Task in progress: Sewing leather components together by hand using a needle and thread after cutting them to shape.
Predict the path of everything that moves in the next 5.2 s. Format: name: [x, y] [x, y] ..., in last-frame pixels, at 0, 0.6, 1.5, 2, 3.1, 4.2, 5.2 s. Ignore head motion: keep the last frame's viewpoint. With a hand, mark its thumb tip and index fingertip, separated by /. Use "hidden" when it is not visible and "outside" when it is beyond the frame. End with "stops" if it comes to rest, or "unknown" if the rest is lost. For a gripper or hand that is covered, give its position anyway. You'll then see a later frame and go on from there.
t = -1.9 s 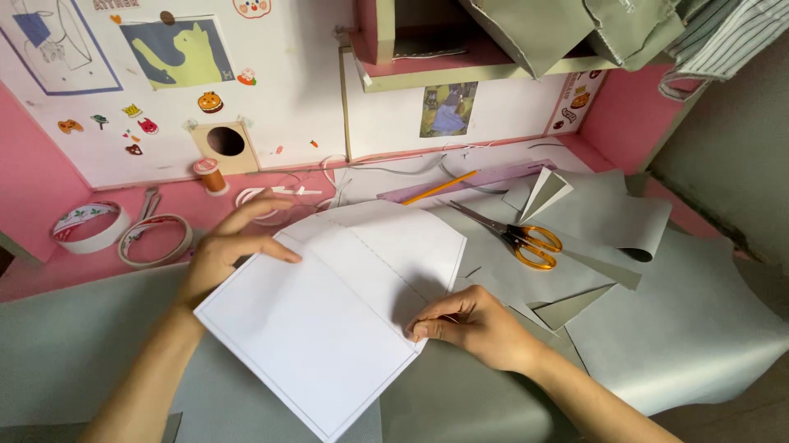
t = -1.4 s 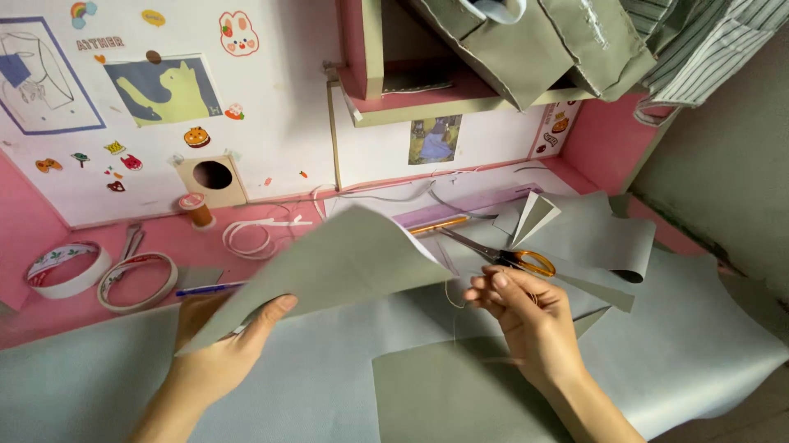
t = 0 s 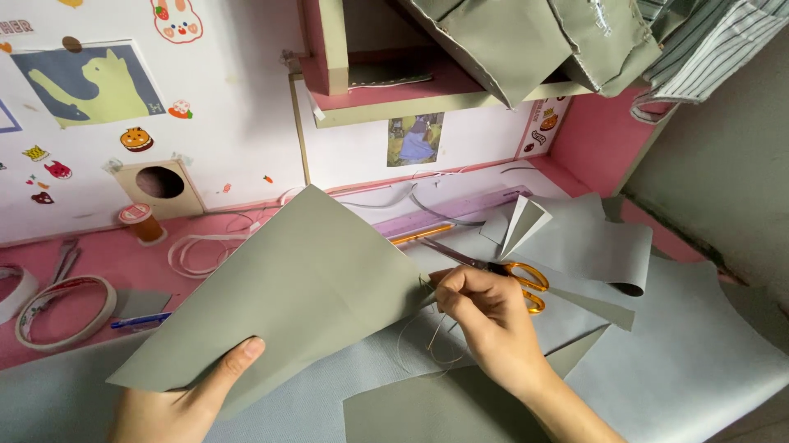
olive leather piece with white paper pattern: [286, 299] [295, 297] [327, 346] [321, 365] [319, 371] [320, 315] [322, 294]
sewing needle with thread: [432, 292] [431, 288] [469, 268] [425, 351] [424, 355] [428, 372] [451, 308]
left hand: [252, 350]/[237, 332] [253, 350]/[234, 351] [240, 431]/[304, 392] [250, 425]/[298, 430] [248, 437]/[303, 429] [245, 361]/[284, 322] [269, 338]/[269, 323]
right hand: [441, 293]/[449, 315] [444, 291]/[447, 312] [486, 275]/[491, 294] [424, 358]/[433, 363] [419, 366]/[426, 364] [427, 373]/[411, 368] [472, 290]/[476, 304]

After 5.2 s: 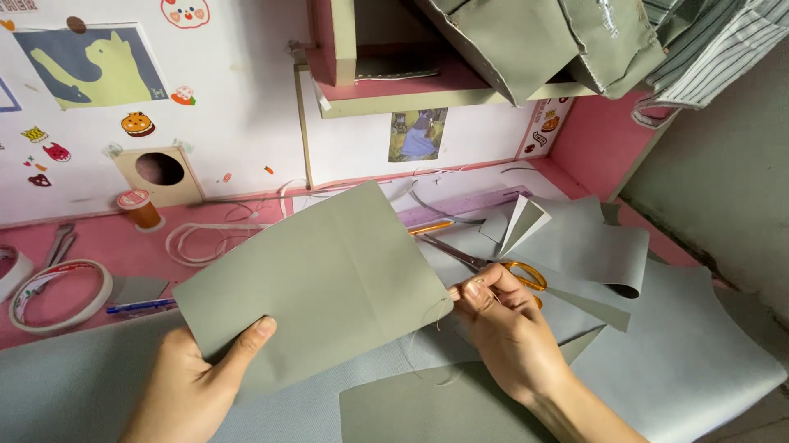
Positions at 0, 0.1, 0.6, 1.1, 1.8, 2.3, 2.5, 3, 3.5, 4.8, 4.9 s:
olive leather piece with white paper pattern: [320, 285] [317, 284] [320, 288] [313, 285] [310, 284] [310, 283] [311, 286] [344, 334] [358, 359] [348, 324] [357, 348]
sewing needle with thread: [449, 303] [445, 308] [455, 319] [452, 321] [450, 322] [448, 321] [451, 319] [455, 304] hidden [461, 297] [453, 295]
left hand: [266, 327]/[266, 313] [261, 326]/[264, 318] [263, 330]/[247, 363] [258, 326]/[215, 387] [256, 331]/[234, 396] [256, 332]/[241, 388] [258, 335]/[227, 398] [219, 417]/[283, 338] [280, 402]/[301, 351] [274, 345]/[270, 399] [275, 355]/[294, 334]
right hand: [470, 286]/[474, 300] [488, 276]/[490, 285] [473, 323]/[478, 332] [466, 335]/[472, 337] [469, 333]/[472, 344] [464, 332]/[469, 340] [463, 328]/[468, 339] [473, 315]/[470, 320] [487, 312]/[475, 324] [472, 300]/[471, 305] [465, 300]/[471, 313]

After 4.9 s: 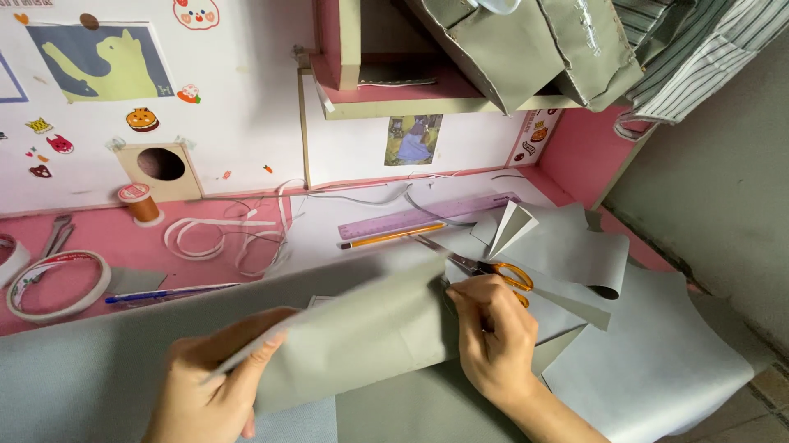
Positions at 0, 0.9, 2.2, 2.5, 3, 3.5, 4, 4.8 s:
olive leather piece with white paper pattern: [355, 335] [332, 329] [339, 347] [343, 347] [344, 346] [347, 349] [339, 348] [337, 343]
sewing needle with thread: [448, 287] [444, 289] [602, 271] [656, 275] [702, 283] [605, 267] [439, 302] [435, 326]
left hand: [277, 340]/[296, 320] [209, 401]/[317, 384] [201, 406]/[313, 406] [192, 403]/[314, 403] [211, 406]/[315, 404] [383, 375]/[390, 336] [419, 341]/[424, 355] [437, 412]/[445, 367]
right hand: [459, 291]/[464, 303] [463, 276]/[443, 284] [603, 265]/[597, 272] [662, 276]/[657, 285] [713, 283]/[714, 289] [615, 277]/[627, 250] [440, 302]/[434, 296] [437, 320]/[432, 332]

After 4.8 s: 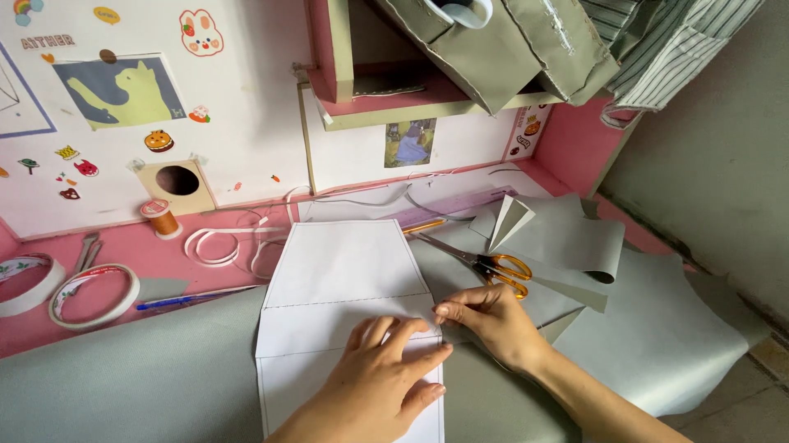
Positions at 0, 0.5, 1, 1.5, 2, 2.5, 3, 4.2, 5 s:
olive leather piece with white paper pattern: [348, 335] [349, 337] [348, 338] [353, 336] [354, 327] [368, 297] [371, 291] [371, 289] [354, 269]
sewing needle with thread: [438, 315] [434, 318] [431, 323] [433, 320] [432, 322] [434, 319] [438, 315] [443, 344] [449, 304]
left hand: [442, 392]/[448, 351] [442, 389]/[448, 351] [444, 401]/[449, 354] [427, 442]/[431, 433] [422, 384]/[418, 374] [391, 352]/[411, 333] [306, 338]/[304, 301] [316, 295]/[279, 321] [298, 295]/[296, 297]
right hand: [439, 309]/[435, 321] [435, 315]/[431, 322] [432, 322]/[430, 326] [432, 319]/[432, 325] [431, 319]/[430, 323] [432, 317]/[432, 331] [437, 309]/[444, 336] [437, 334]/[454, 356] [467, 298]/[444, 286]

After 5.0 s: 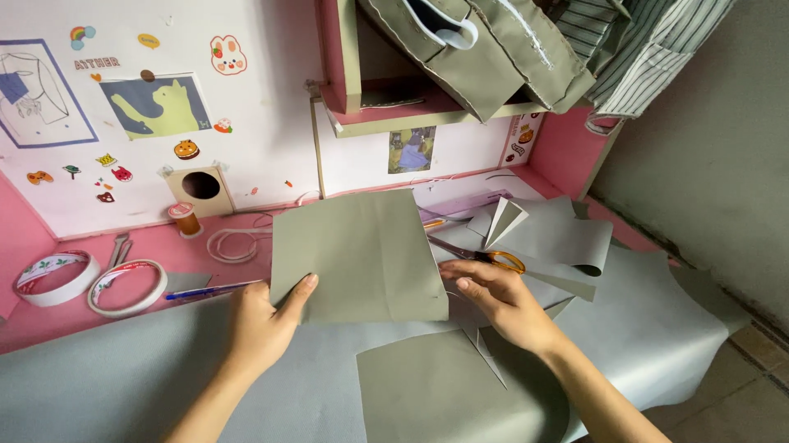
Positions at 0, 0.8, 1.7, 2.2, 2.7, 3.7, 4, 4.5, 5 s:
olive leather piece with white paper pattern: [360, 258] [360, 292] [315, 220] [325, 259] [319, 258] [323, 281] [324, 280] [341, 272] [333, 280]
sewing needle with thread: [444, 288] [407, 334] [429, 261] [451, 257] [406, 275] [413, 293] [416, 290] [330, 266] [219, 308]
left hand: [311, 280]/[309, 283] [322, 302]/[315, 309] [266, 264]/[242, 310] [280, 269]/[277, 282] [269, 266]/[253, 238] [409, 297]/[409, 307] [407, 298]/[416, 298] [336, 271]/[338, 280] [224, 315]/[213, 310]
right hand: [459, 282]/[440, 273] [399, 329]/[417, 344] [442, 272]/[437, 261] [465, 274]/[504, 266] [410, 273]/[409, 275] [414, 294]/[406, 295] [412, 294]/[407, 297] [417, 276]/[424, 291] [422, 270]/[429, 283]

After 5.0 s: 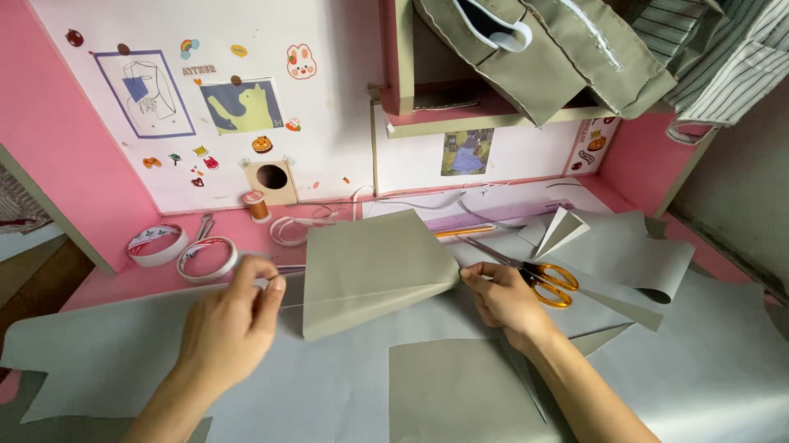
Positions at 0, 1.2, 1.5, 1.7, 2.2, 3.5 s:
sewing needle with thread: [274, 281] [381, 277] [432, 268] [445, 278] [447, 274] [478, 247]
left hand: [277, 286]/[269, 282] [372, 286]/[379, 285] [431, 269]/[436, 270] [441, 267]/[447, 268] [428, 274]/[435, 269] [406, 329]/[419, 308]
right hand: [463, 271]/[469, 285] [445, 296]/[451, 305] [482, 247]/[458, 248] [445, 286]/[440, 278] [453, 280]/[452, 287] [481, 257]/[475, 255]

